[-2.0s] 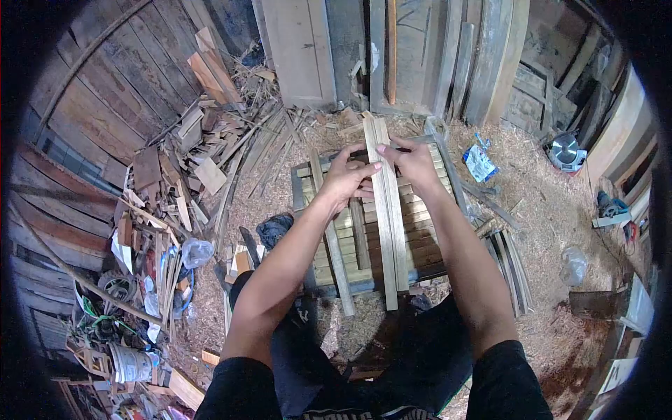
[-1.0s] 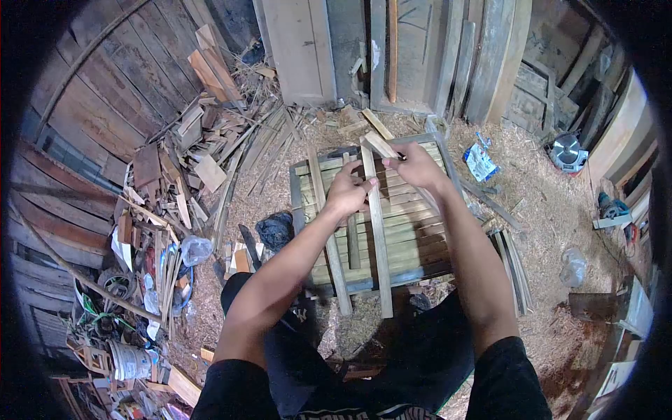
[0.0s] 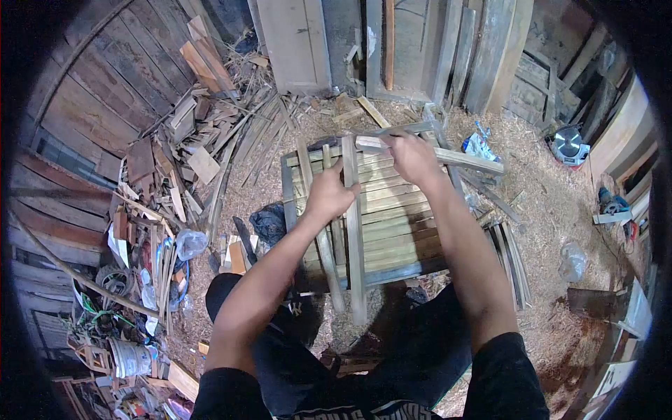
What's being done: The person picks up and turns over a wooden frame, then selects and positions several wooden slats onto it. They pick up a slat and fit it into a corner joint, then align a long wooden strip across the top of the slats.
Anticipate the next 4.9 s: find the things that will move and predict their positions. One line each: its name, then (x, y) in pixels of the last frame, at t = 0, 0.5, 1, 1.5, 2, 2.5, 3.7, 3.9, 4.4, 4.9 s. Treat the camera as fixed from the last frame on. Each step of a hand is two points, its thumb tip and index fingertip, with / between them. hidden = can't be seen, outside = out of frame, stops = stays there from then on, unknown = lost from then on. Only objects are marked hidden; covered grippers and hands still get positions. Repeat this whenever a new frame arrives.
pale wooden slat: (354, 226) (357, 233) (363, 245) (364, 245) (364, 245) stops
pale wooden slat: (433, 153) (429, 147) (431, 150) (431, 149) (436, 150) (444, 155) (432, 158) (430, 158) (426, 167) (419, 165)
left hand: (359, 185)/(346, 163) (363, 185)/(349, 176) (365, 192)/(348, 193) (363, 188)/(350, 197) (378, 168)/(374, 141) (391, 162)/(391, 143) (392, 137)/(397, 117) (389, 140)/(397, 117) (390, 141)/(401, 115) (381, 139)/(383, 131)
right hand: (395, 153)/(383, 140) (399, 157)/(381, 139) (393, 164)/(382, 149) (393, 163)/(379, 148) (419, 152)/(413, 135) (460, 160)/(455, 152) (433, 179)/(446, 172) (431, 177)/(446, 168) (425, 175)/(437, 171) (419, 169)/(425, 177)

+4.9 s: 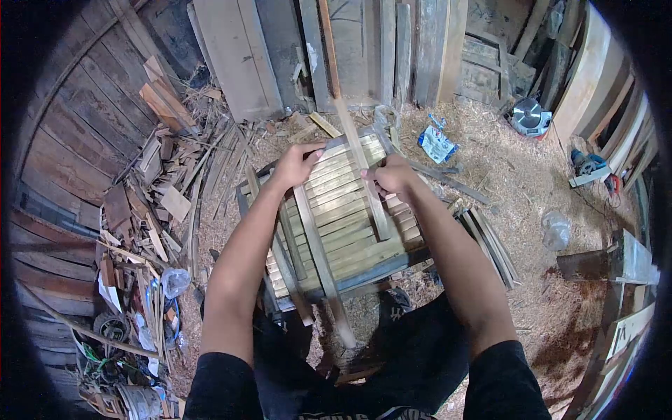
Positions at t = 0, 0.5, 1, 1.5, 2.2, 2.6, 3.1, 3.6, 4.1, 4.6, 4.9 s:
pale wooden slat: (363, 170) (373, 147) (372, 148) (373, 150) (368, 152) (372, 154) (379, 158) stops
left hand: (321, 152)/(324, 144) (321, 176)/(320, 166) (317, 179)/(315, 165) (307, 183)/(297, 166) (312, 196)/(293, 178) (313, 206)/(292, 175) (314, 203)/(296, 177) (313, 202)/(297, 181) (310, 195)/(295, 180) stops
right hand: (363, 174)/(371, 180) (366, 144)/(369, 151) (372, 143)/(380, 123) (368, 161)/(359, 148) (361, 160)/(352, 149) (366, 165)/(352, 154) (359, 174)/(353, 159) stops

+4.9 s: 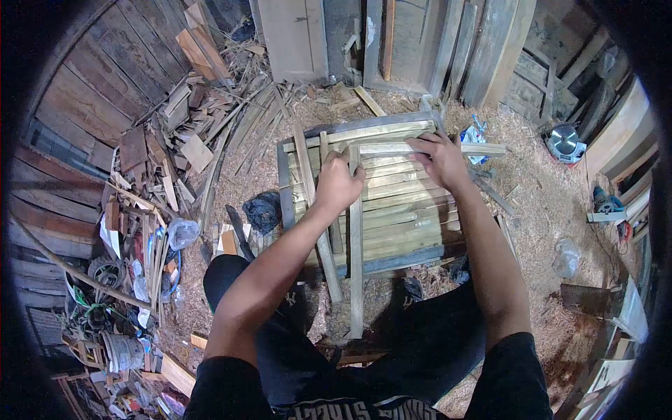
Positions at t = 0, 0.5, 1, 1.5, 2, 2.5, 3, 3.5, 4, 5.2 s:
pale wooden slat: (356, 239) (356, 239) (355, 238) (356, 239) (356, 239) (356, 239) (357, 239) (357, 238) (353, 229) (345, 231)
right hand: (416, 155)/(409, 140) (416, 156)/(409, 141) (415, 156)/(409, 141) (414, 156)/(408, 141) (403, 157)/(402, 141) (399, 157)/(400, 143) (386, 157)/(386, 144) (380, 159)/(381, 144) (386, 152)/(385, 136) (387, 153)/(385, 139)

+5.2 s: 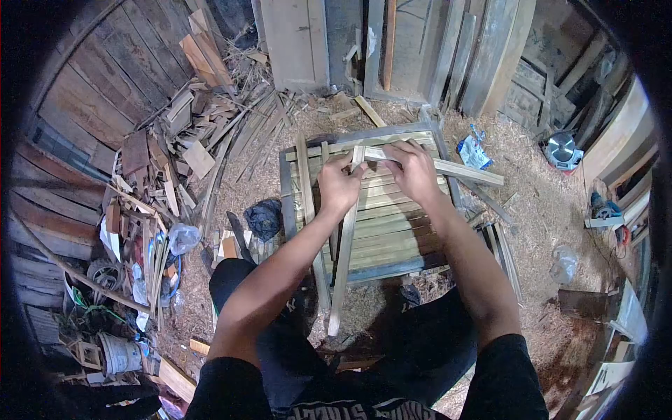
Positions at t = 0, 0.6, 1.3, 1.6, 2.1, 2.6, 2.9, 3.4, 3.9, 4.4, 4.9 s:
left hand: (364, 166)/(353, 152) (364, 166)/(353, 153) (366, 167)/(355, 157) (362, 167)/(351, 156) (364, 167)/(352, 157) (363, 166)/(350, 156) (365, 167)/(352, 158) (363, 166)/(352, 160) (363, 167)/(352, 158) (371, 170)/(356, 162) (368, 172)/(361, 164)

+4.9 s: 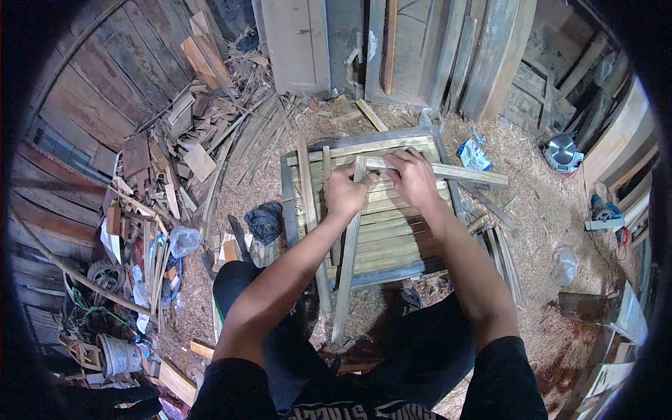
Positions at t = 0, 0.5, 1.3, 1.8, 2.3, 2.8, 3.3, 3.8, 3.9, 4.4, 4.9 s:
pale wooden slat: (350, 247) (349, 247) (349, 247) (350, 248) (349, 247) (349, 247) (346, 243) (318, 245) (304, 247) (180, 218) (154, 209)
pale wooden slat: (439, 169) (439, 169) (439, 169) (440, 170) (439, 169) (440, 170) (442, 168) (452, 174) (450, 176) (380, 178) (376, 191)
left hand: (370, 177)/(362, 169) (371, 178)/(363, 171) (371, 176)/(362, 168) (371, 177)/(362, 168) (368, 176)/(361, 166) (370, 178)/(360, 167) (367, 171)/(360, 161) (359, 156)/(350, 131) (354, 154)/(349, 126) (316, 133)/(311, 78) (317, 130)/(332, 68)
right hand: (387, 172)/(385, 156) (386, 173)/(385, 157) (387, 173)/(385, 157) (387, 172)/(384, 157) (387, 172)/(385, 157) (386, 172)/(385, 158) (390, 168)/(387, 154) (392, 156)/(394, 137) (386, 154)/(390, 137) (350, 140)/(369, 114) (346, 144)/(375, 123)

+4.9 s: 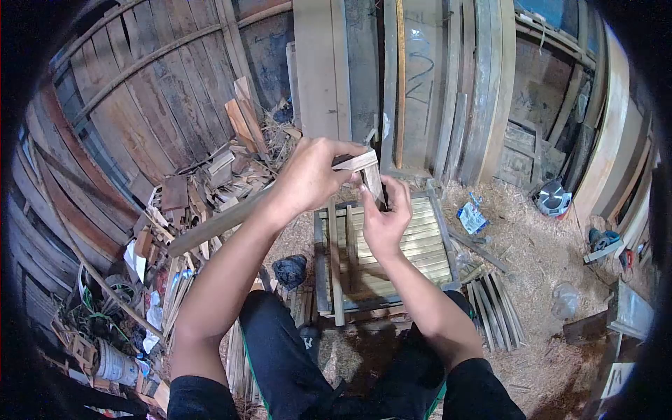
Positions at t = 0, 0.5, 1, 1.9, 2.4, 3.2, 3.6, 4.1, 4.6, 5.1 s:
pale wooden slat: (262, 203) (285, 194) (278, 187) stops
pale wooden slat: (380, 215) (389, 222) (395, 238) stops
left hand: (353, 177)/(360, 150) (372, 175)/(382, 150) (378, 180)/(391, 157) (373, 181)/(389, 157) (369, 183)/(388, 162) (369, 183)/(387, 162) (368, 183)/(386, 160) (375, 181)/(380, 163) stops
right hand: (365, 190)/(380, 178) (376, 192)/(394, 187) (390, 185)/(397, 170) (382, 190)/(387, 166) (378, 190)/(385, 169) (376, 192)/(381, 170) (376, 191)/(380, 170) (380, 191)/(384, 169) (385, 189)/(386, 168) (390, 178)/(386, 167)

